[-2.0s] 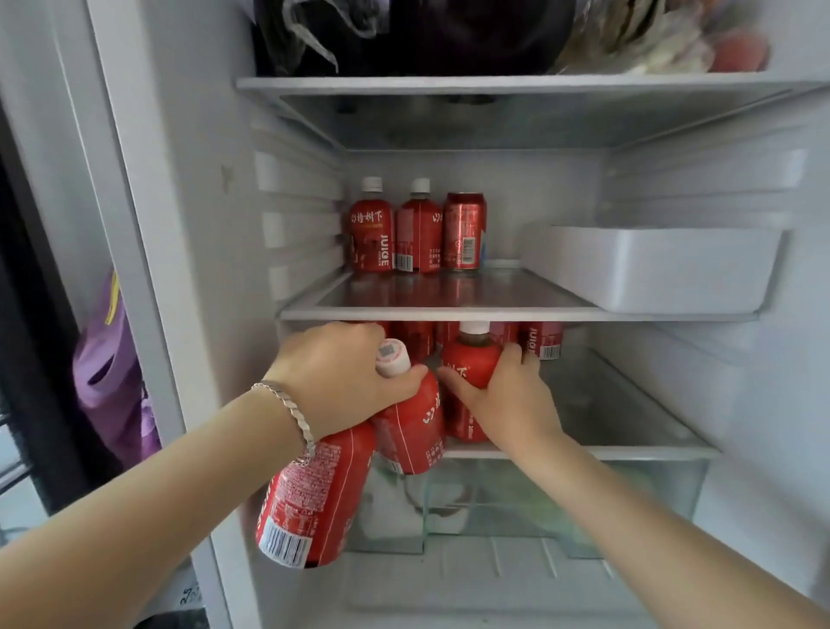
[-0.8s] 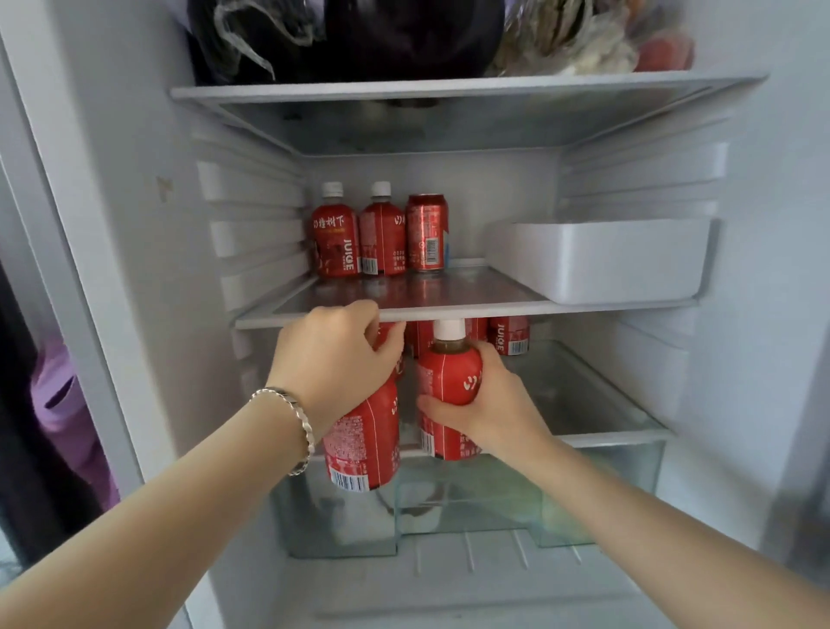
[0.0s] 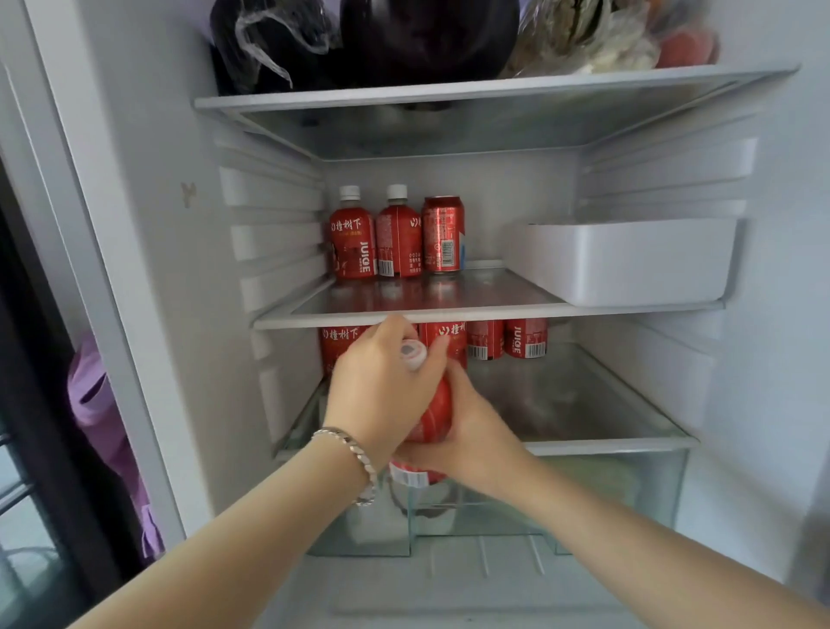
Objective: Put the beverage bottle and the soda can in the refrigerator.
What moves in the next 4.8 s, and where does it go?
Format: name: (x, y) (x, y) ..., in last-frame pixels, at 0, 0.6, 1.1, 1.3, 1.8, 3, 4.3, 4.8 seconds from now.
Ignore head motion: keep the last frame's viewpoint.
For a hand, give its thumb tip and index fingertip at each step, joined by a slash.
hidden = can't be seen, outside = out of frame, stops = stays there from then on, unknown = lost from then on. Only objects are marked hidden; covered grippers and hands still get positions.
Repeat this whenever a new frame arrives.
red juice bottle with white cap: (444, 344) (445, 349) (447, 349) (447, 349) (467, 346) stops
red juice bottle with white cap: (423, 412) (506, 361) (493, 348) (493, 345) (506, 382) stops
left hand: (440, 332)/(414, 348) (468, 370)/(419, 360) (450, 354)/(422, 360) (445, 366)/(427, 363) (379, 442)/(366, 435) unknown
right hand: (388, 463)/(406, 356) (477, 355)/(530, 318) (488, 383)/(508, 349) (503, 383)/(490, 375) (391, 446)/(397, 450) unknown

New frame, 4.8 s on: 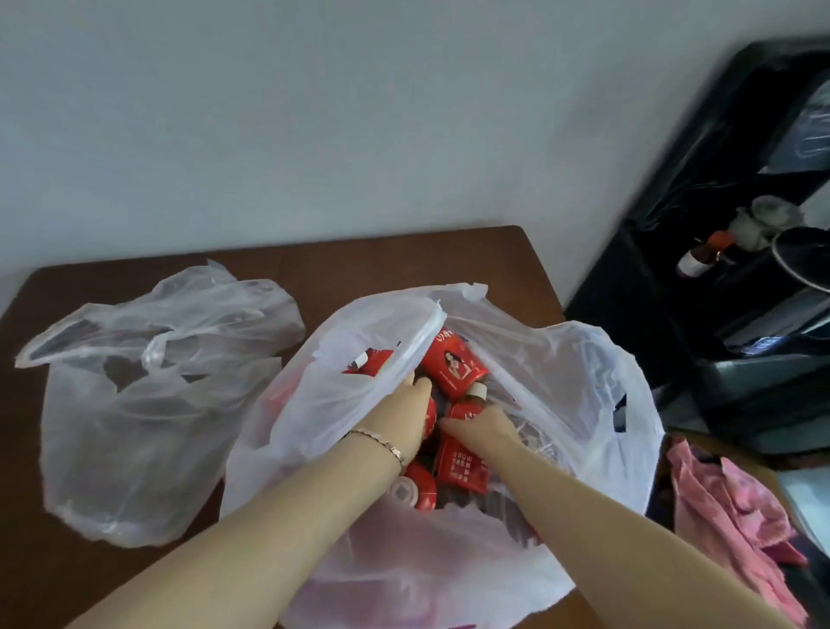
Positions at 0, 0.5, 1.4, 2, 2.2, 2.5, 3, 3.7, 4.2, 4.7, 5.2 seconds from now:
red juice bottle with white cap: (423, 415) (441, 421) (367, 534) (308, 551) (332, 570) outside hidden hidden hidden hidden hidden
red juice bottle with white cap: (463, 444) (499, 441) (443, 449) (379, 443) (412, 448) (562, 530) hidden hidden hidden hidden hidden
red juice bottle with white cap: hidden hidden hidden (429, 478) (482, 462) (626, 541) hidden hidden hidden hidden hidden
white plastic shopping bag with red print: (441, 454) (443, 459) (425, 480) (425, 480) (425, 480) (425, 480) (425, 480) hidden hidden hidden hidden
left hand: (421, 408)/(423, 386) (446, 403)/(440, 406) (461, 453)/(396, 444) (397, 413)/(333, 417) (439, 420)/(366, 411) (635, 448)/(453, 396) unknown
right hand: (436, 420)/(461, 420) (464, 453)/(484, 397) (442, 488)/(466, 356) (407, 473)/(425, 452) (443, 421)/(471, 416) (554, 410)/(604, 408) unknown

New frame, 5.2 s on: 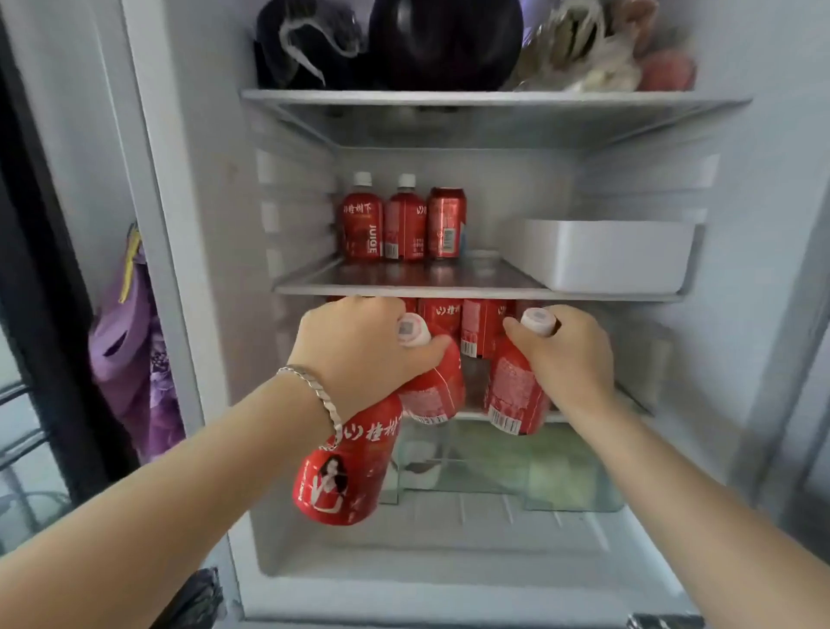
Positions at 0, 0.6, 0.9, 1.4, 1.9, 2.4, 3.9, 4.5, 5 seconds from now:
red juice bottle with white cap: (348, 457) (361, 425) (365, 416) (367, 416) (377, 376) (374, 358) (352, 326) hidden hidden
red juice bottle with white cap: (429, 375) (437, 367) (441, 363) (441, 363) (435, 366) (430, 364) (402, 326) hidden hidden
red juice bottle with white cap: (520, 377) (528, 351) (531, 334) (524, 322) (524, 322) (524, 322) (524, 322) hidden hidden
left hand: (455, 328)/(397, 338) (464, 328)/(418, 331) (466, 320)/(423, 325) (464, 318)/(423, 324) (411, 289)/(381, 313) (400, 332)/(364, 287) (353, 380)/(363, 390) unknown
right hand: (513, 310)/(531, 337) (501, 345)/(563, 337) (523, 349)/(567, 329) (433, 407)/(435, 329) (401, 387)/(434, 331) (399, 379)/(428, 334) (383, 372)/(390, 380) unknown

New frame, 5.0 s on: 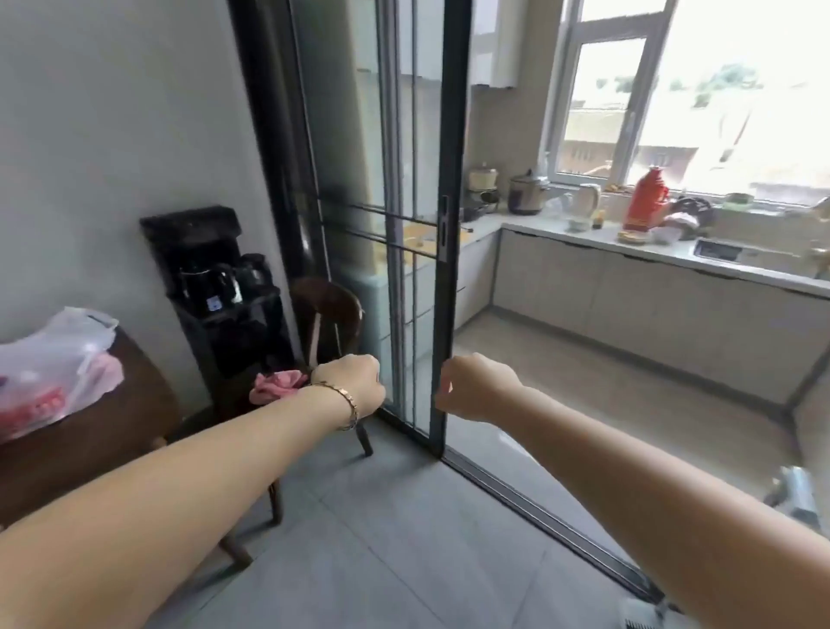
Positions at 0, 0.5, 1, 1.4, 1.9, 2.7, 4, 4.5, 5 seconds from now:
red juice bottle with white cap: hidden hidden hidden hidden outside outside (33, 376) stops
white plastic shopping bag with red print: (52, 376) (52, 376) (52, 376) outside outside outside stops
left hand: (383, 382)/(384, 384) (97, 360)/(98, 372) outside outside outside outside (4, 392)/(4, 387) outside outside
right hand: (445, 392)/(449, 389) (161, 344)/(176, 349) (29, 319)/(36, 327) outside outside/(1, 380) outside (17, 376)/(32, 366) (19, 375)/(34, 366) (19, 372)/(27, 368)

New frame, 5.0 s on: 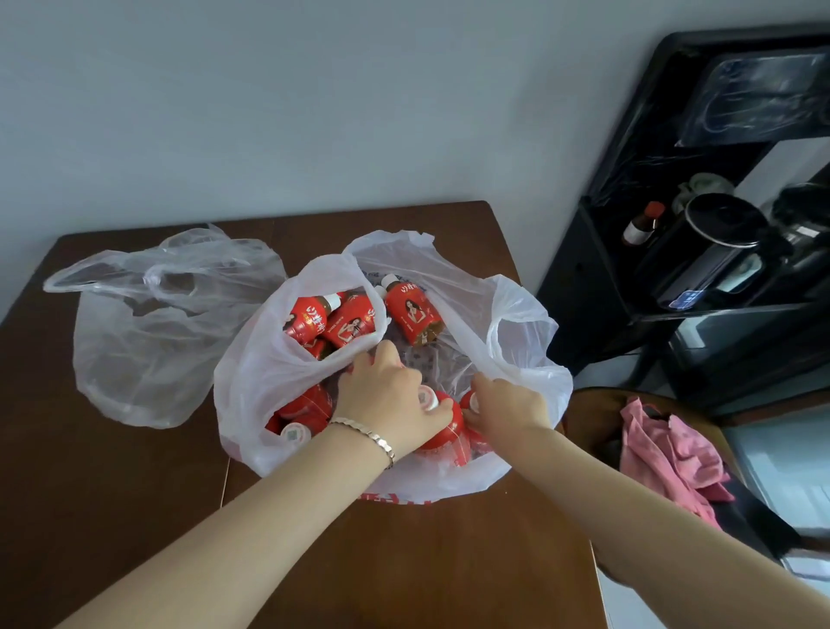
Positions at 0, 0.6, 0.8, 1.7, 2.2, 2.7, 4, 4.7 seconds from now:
red juice bottle with white cap: (476, 418) (519, 426) (633, 609) hidden hidden hidden hidden hidden
red juice bottle with white cap: (442, 429) (441, 517) outside hidden hidden hidden hidden hidden
left hand: (449, 392)/(411, 375) (508, 453)/(447, 419) (599, 623)/(500, 531) unknown
right hand: (464, 396)/(471, 378) (485, 381)/(514, 372) (609, 534)/(642, 536) unknown

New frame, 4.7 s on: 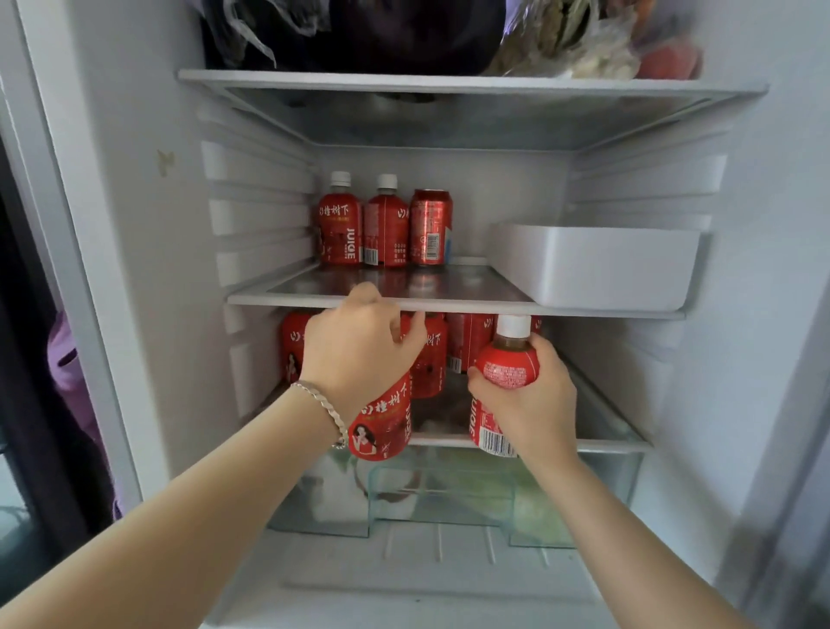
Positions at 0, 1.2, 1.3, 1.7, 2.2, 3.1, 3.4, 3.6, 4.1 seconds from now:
red juice bottle with white cap: (504, 389) (555, 392) (547, 383) (529, 358) (532, 344) hidden hidden hidden hidden
red juice bottle with white cap: (380, 409) (473, 358) (478, 359) (477, 357) (485, 350) (485, 350) hidden hidden hidden
left hand: (422, 311)/(389, 346) (485, 388)/(481, 329) (477, 423)/(483, 357) (466, 408)/(488, 348) (417, 386)/(416, 365) unknown
right hand: (464, 374)/(499, 338) (516, 385)/(575, 342) (507, 377)/(560, 334) (496, 353)/(564, 323) (457, 354)/(559, 333) outside unknown

